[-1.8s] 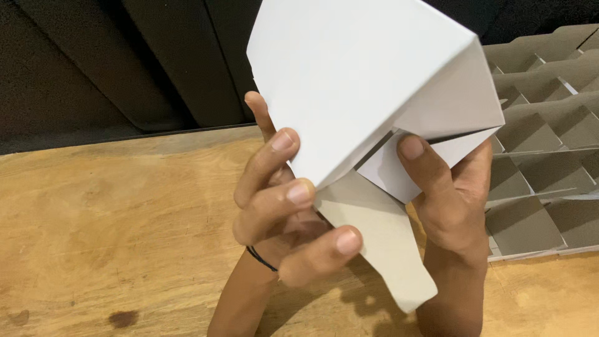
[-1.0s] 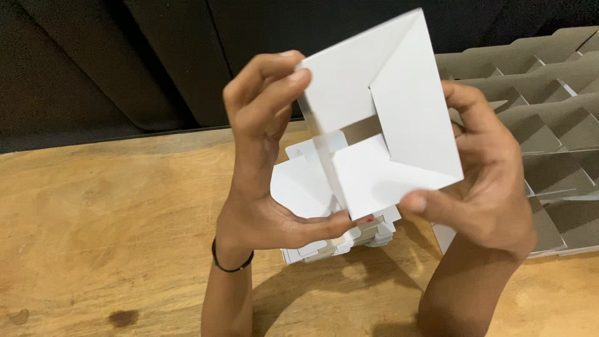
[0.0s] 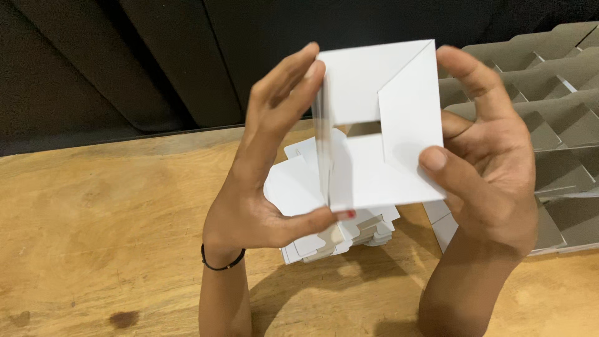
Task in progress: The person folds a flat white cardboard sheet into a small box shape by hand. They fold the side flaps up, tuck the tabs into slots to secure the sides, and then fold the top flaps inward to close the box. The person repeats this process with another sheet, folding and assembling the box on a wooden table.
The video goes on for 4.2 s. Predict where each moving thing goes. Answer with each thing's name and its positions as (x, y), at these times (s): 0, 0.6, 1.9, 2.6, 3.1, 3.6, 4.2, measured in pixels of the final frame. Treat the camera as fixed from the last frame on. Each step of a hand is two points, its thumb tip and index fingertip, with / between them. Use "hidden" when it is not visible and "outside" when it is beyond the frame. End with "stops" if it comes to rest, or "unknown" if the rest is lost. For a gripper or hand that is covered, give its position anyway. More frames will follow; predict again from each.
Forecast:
white cardboard box with round hole: (379, 126) (334, 79) (352, 104) (350, 155) (340, 172) (337, 173) (338, 162)
left hand: (346, 212)/(317, 77) (269, 108)/(261, 66) (375, 201)/(327, 65) (337, 228)/(341, 106) (312, 217)/(325, 97) (304, 202)/(308, 87) (320, 186)/(326, 127)
right hand: (429, 157)/(450, 58) (313, 179)/(407, 66) (354, 159)/(430, 51) (409, 165)/(400, 128) (363, 214)/(368, 152) (352, 211)/(344, 169) (353, 177)/(357, 142)

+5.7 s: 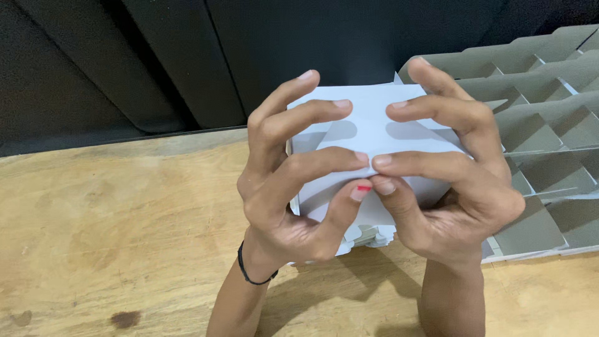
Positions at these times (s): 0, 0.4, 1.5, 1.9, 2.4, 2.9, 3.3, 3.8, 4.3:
white cardboard box with round hole: (370, 150) (365, 151) (372, 156) (378, 156) (375, 155) (371, 148) (367, 136) (370, 120) (386, 119)
left hand: (358, 180)/(363, 164) (347, 165)/(353, 161) (345, 177)/(352, 172) (327, 170)/(354, 163) (322, 179)/(347, 167) (320, 187)/(341, 180) (354, 257)/(349, 260) (352, 241)/(352, 264) (350, 245)/(290, 224)
right hand: (385, 172)/(382, 165) (393, 163)/(387, 160) (411, 177)/(410, 158) (422, 165)/(414, 161) (439, 174)/(439, 166) (446, 176)/(442, 165) (425, 162)/(442, 54) (410, 160)/(438, 65) (378, 181)/(460, 96)

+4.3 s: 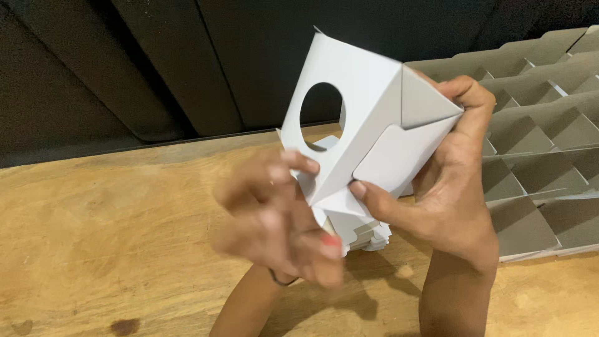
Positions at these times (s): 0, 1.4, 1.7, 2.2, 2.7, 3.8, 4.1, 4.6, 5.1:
white cardboard box with round hole: (365, 126) (334, 110) (335, 111) (334, 115) (343, 114) (357, 118) (363, 114) (388, 95) (323, 90)
left hand: (333, 246)/(274, 227) (339, 155)/(279, 104) (334, 152)/(274, 105) (318, 144)/(253, 96) (321, 135)/(259, 94) (323, 154)/(287, 89) (330, 150)/(329, 103) (309, 165)/(268, 91) (357, 194)/(213, 77)
right hand: (363, 185)/(435, 102) (358, 160)/(401, 150) (358, 171)/(396, 149) (365, 158)/(387, 148) (364, 154)/(377, 142) (371, 163)/(407, 89) (349, 174)/(419, 106) (352, 154)/(424, 143) (372, 237)/(432, 77)

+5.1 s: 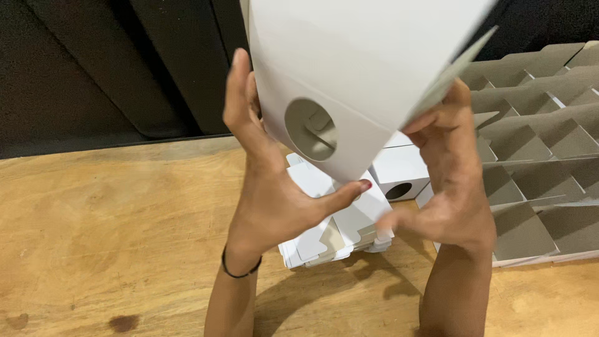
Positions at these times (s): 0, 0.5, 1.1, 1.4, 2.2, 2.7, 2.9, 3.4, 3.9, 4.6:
white cardboard box with round hole: (346, 89) (359, 107) (383, 117) (353, 126) (330, 141) (325, 136) (320, 137) (335, 162) (351, 150) (363, 137)
left hand: (373, 192)/(242, 72) (371, 195)/(269, 64) (328, 146)/(278, 63) (314, 141)/(283, 58) (274, 129)/(260, 75) (267, 123)/(216, 67) (263, 136)/(192, 77) (326, 152)/(298, 74) (336, 156)/(339, 168) (342, 156)/(339, 169)
right hand: (386, 235)/(450, 82) (394, 182)/(461, 100) (363, 153)/(375, 151) (362, 161)/(369, 157) (368, 155)/(381, 165) (325, 173)/(325, 153) (314, 179)/(323, 163) (343, 163)/(348, 173) (353, 157)/(360, 170) (395, 151)/(387, 167)

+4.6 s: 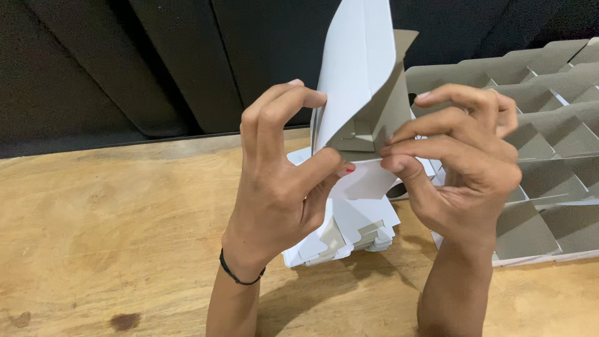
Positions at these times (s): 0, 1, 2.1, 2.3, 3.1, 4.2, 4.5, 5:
white cardboard box with round hole: (360, 136) (357, 149) (369, 136) (372, 126) (357, 119) (368, 128) (353, 162) (347, 173)
left hand: (339, 155)/(336, 169) (359, 165)/(349, 163) (359, 162)/(352, 171) (370, 176)/(359, 160) (338, 144)/(332, 163) (319, 196)/(287, 84) (286, 184)/(278, 86) (291, 139)/(323, 131)
right hand: (392, 150)/(385, 166) (396, 150)/(390, 169) (373, 164)/(380, 166) (380, 165)/(388, 177) (387, 149)/(385, 157) (445, 187)/(462, 97) (418, 197)/(446, 139) (377, 217)/(373, 138)

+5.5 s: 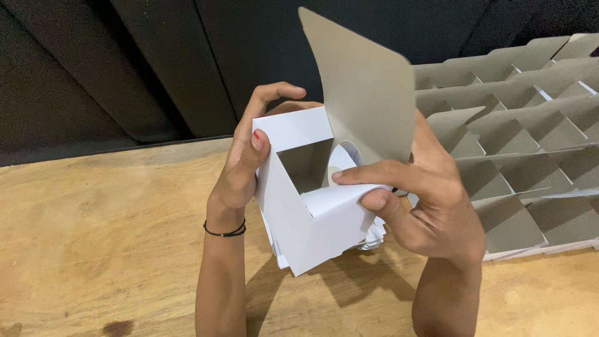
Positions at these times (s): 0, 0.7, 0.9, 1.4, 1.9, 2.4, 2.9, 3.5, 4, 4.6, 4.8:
white cardboard box with round hole: (323, 178) (332, 132) (336, 125) (343, 121) (342, 126) (343, 129) (343, 119) (342, 141) (336, 209) (352, 227) (355, 242)
left hand: (265, 140)/(300, 100) (311, 195)/(324, 167) (332, 161)/(337, 157) (334, 156)/(345, 156) (335, 154)/(337, 161) (345, 154)/(343, 165) (341, 165)/(330, 176) (266, 159)/(254, 66) (280, 130)/(289, 125) (325, 145)/(336, 150) (327, 151)/(347, 136)
right hand: (372, 195)/(339, 184) (388, 175)/(362, 152) (380, 161)/(359, 142) (360, 151)/(357, 152) (368, 146)/(360, 148) (378, 148)/(370, 150) (399, 127)/(388, 136) (429, 122)/(423, 139) (402, 164)/(394, 166) (391, 146)/(398, 127) (385, 150)/(394, 137)

